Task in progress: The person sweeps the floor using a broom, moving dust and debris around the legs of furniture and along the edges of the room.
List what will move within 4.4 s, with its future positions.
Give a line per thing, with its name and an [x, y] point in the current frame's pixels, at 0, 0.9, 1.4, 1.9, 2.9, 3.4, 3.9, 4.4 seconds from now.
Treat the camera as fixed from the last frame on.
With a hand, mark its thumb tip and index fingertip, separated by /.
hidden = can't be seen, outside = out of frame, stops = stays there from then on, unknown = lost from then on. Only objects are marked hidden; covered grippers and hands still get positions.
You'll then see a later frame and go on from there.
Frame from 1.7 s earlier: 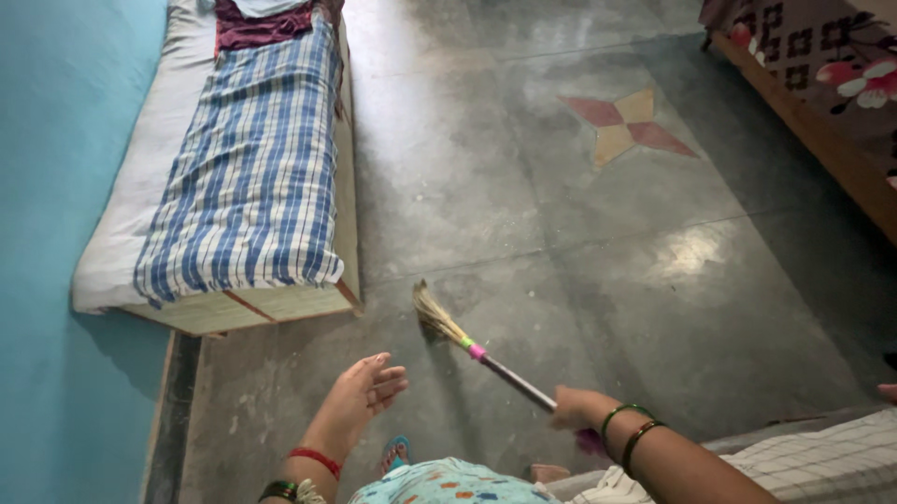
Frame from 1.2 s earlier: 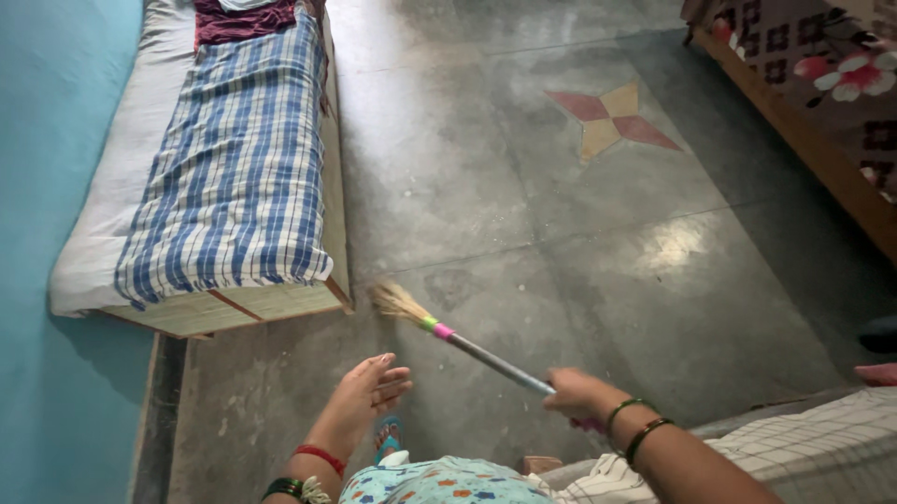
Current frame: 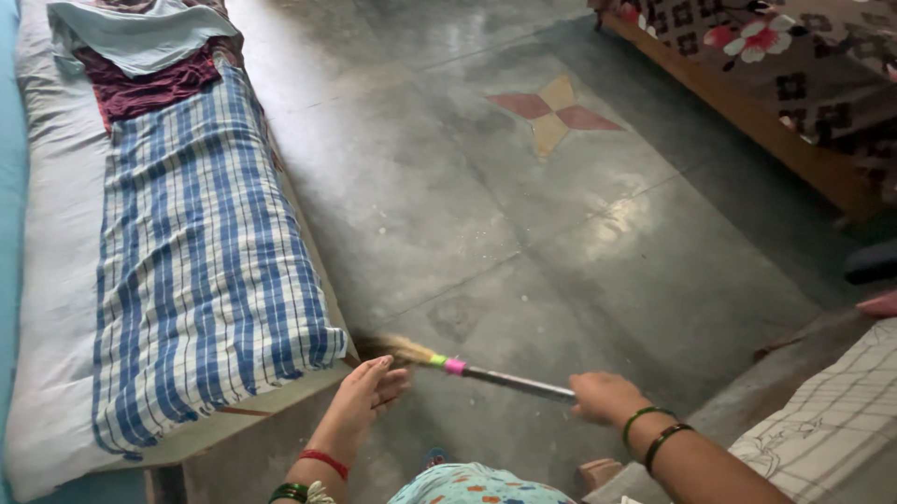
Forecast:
grass broom with pink handle: [488, 375] [530, 359] [550, 318] [581, 319] [621, 298] [590, 295] [624, 392] [554, 296]
left hand: [382, 361]/[393, 358] [384, 312]/[399, 312] [407, 305]/[415, 311] [446, 278]/[455, 283] [511, 248]/[514, 257] [488, 197]/[493, 211] [494, 205]/[499, 220] [489, 198]/[494, 214]
right hand: [579, 410]/[581, 397] [615, 397]/[616, 383] [605, 376]/[620, 365] [652, 361]/[660, 353] [671, 359]/[682, 357] [614, 361]/[630, 372] [618, 442]/[624, 450] [574, 377]/[592, 380]

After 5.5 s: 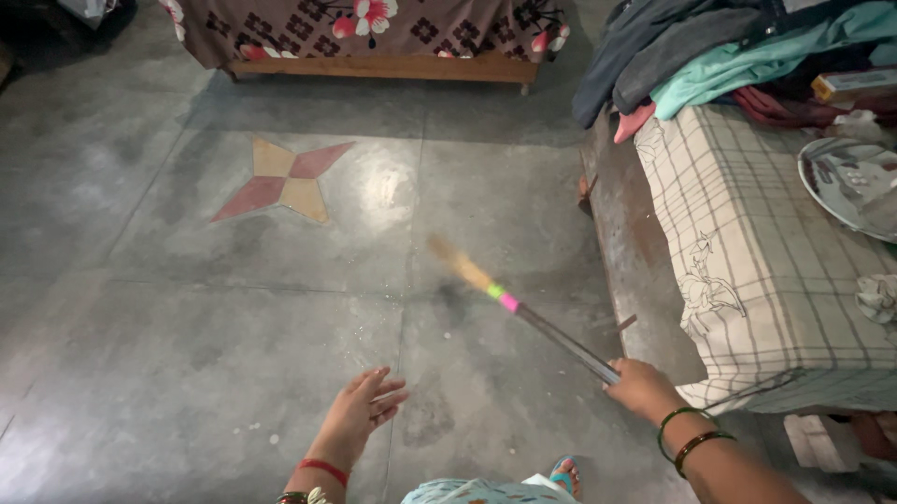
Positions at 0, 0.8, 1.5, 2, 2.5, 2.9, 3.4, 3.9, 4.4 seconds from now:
grass broom with pink handle: [535, 321] [472, 351] [535, 347] [476, 320] [538, 322] [466, 291] [539, 253] [494, 235] [561, 245]
left hand: [376, 372]/[388, 371] [362, 385]/[374, 383] [354, 392]/[367, 389] [359, 365]/[374, 364] [363, 356]/[374, 357] [372, 327]/[383, 329] [394, 297]/[402, 301] [421, 266]/[426, 272] [426, 260]/[429, 268]
right hand: [607, 388]/[608, 376] [485, 384]/[490, 386] [509, 365]/[511, 369] [498, 358]/[501, 360] [525, 349]/[525, 354] [498, 336]/[498, 321] [522, 277]/[522, 280] [528, 259]/[523, 253] [557, 269]/[561, 270]

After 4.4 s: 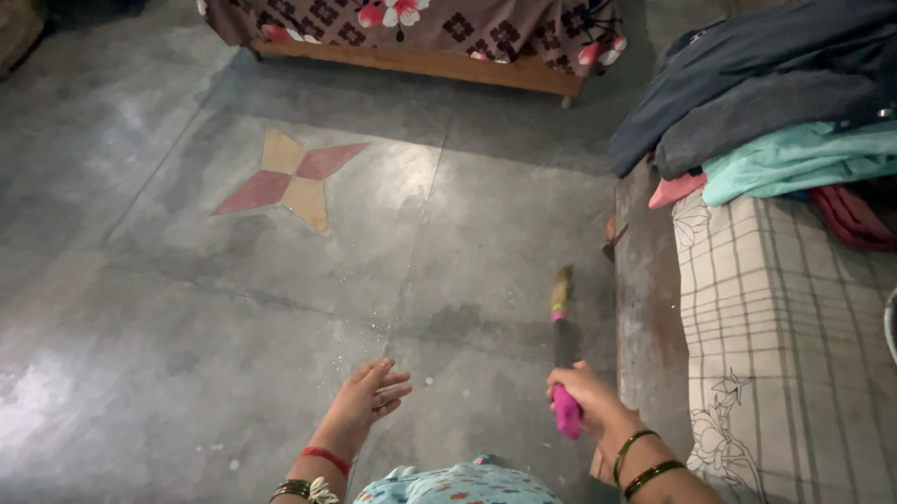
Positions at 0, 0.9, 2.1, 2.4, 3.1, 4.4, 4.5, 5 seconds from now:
grass broom with pink handle: [562, 347] [523, 290] [495, 284] [432, 272] [508, 276] [491, 254] [470, 241] [542, 206]
left hand: [384, 364]/[392, 362] [337, 276]/[352, 283] [321, 243]/[337, 253] [326, 238]/[344, 248] [306, 239]/[324, 249] [346, 226]/[360, 235] [366, 218]/[380, 228] [388, 208]/[400, 218]
right hand: [551, 378]/[557, 376] [523, 335]/[536, 325] [484, 318]/[506, 313] [443, 316]/[459, 303] [492, 303]/[494, 309] [495, 283]/[511, 278] [487, 272]/[497, 268] [542, 241]/[545, 244]

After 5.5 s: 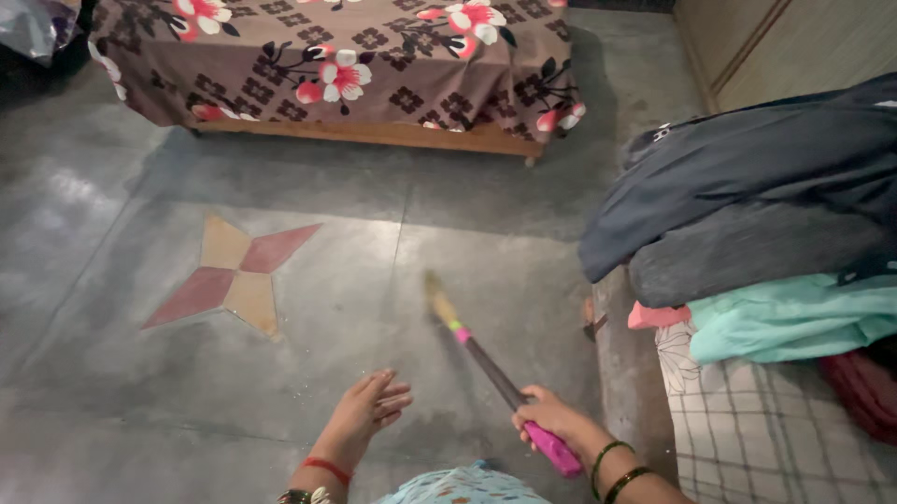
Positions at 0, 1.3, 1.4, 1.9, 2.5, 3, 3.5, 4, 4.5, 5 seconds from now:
grass broom with pink handle: [488, 365] [467, 271] [470, 259] [553, 263] [476, 230] [555, 201] [571, 173] [558, 139] [577, 101] [568, 90]
left hand: [383, 374]/[394, 373] [386, 258]/[395, 267] [380, 249]/[391, 258] [353, 240]/[367, 249] [381, 216]/[390, 228] [390, 180]/[400, 193] [455, 130]/[460, 143] [463, 123]/[467, 136] [474, 87]/[479, 101] [468, 35]/[472, 51]
right hand: [517, 414]/[520, 393] [494, 304]/[508, 291] [494, 295]/[510, 281] [531, 271]/[532, 277] [495, 258]/[508, 254] [533, 214]/[535, 221] [561, 187]/[563, 193] [563, 151]/[565, 157] [577, 110]/[578, 117] [584, 107]/[587, 105]

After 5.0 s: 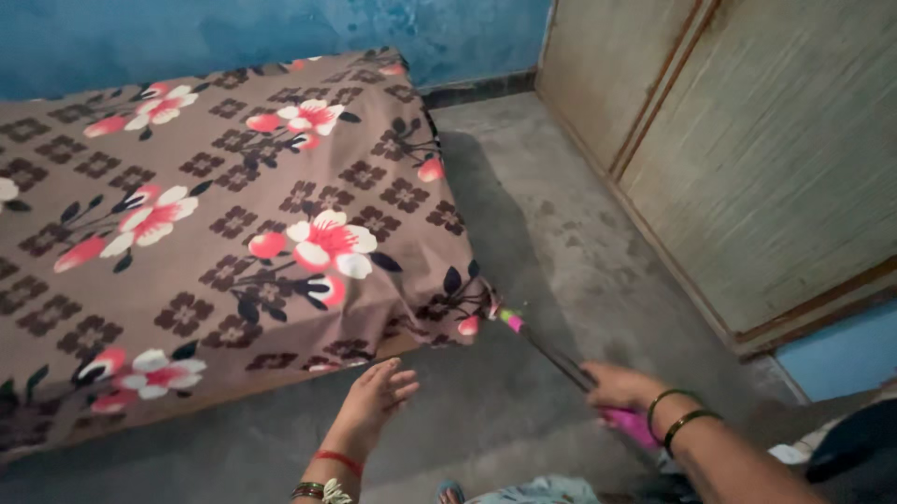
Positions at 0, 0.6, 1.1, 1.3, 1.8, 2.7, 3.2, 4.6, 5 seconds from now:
grass broom with pink handle: [549, 356] [593, 269] [591, 247] [597, 222] [590, 176] [538, 125] [560, 80] [535, 69] [526, 52]
left hand: [390, 363]/[400, 362] [409, 277]/[416, 283] [495, 210]/[497, 219] [489, 211]/[491, 218] [499, 161]/[501, 171] [460, 103]/[465, 114] [458, 75]/[459, 88] [472, 27]/[474, 42] [449, 23]/[453, 37]
right hand: [592, 399]/[584, 371] [658, 277]/[658, 272] [659, 246]/[659, 243] [661, 226]/[672, 223] [658, 177]/[656, 172] [593, 129]/[596, 129] [602, 89]/[607, 89] [591, 59]/[587, 60] [570, 51]/[572, 50]

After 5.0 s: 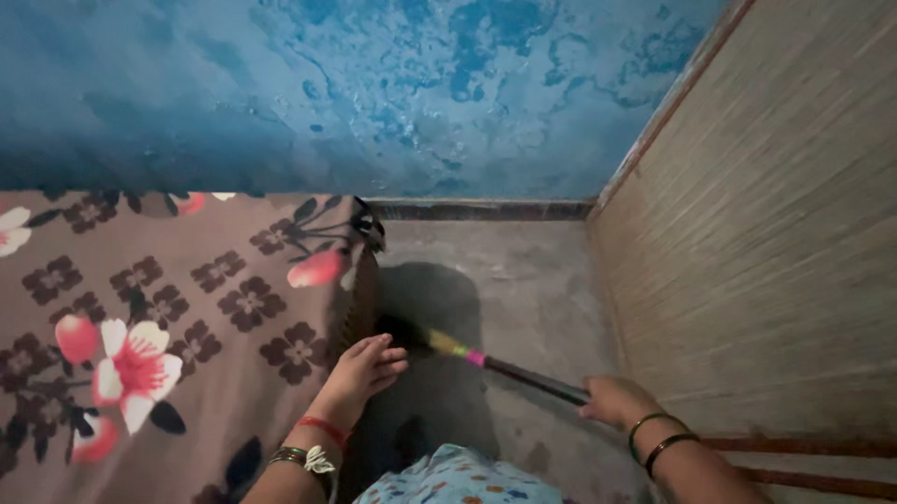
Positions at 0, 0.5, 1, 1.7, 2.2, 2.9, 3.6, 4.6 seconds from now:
grass broom with pink handle: [512, 371] [475, 366] [506, 329] [519, 334] [473, 344] [523, 332] [568, 321] [611, 306]
left hand: [381, 337]/[392, 340] [370, 323]/[380, 325] [358, 316]/[370, 320] [353, 312]/[365, 316] [380, 314]/[389, 319] [404, 320]/[410, 327] [430, 314]/[435, 320] [469, 298]/[472, 306]
right hand: [580, 414]/[585, 399] [547, 410]/[555, 402] [559, 393]/[569, 381] [564, 388]/[575, 387] [540, 395]/[546, 382] [582, 394]/[589, 386] [626, 382]/[637, 372] [675, 374]/[679, 367]

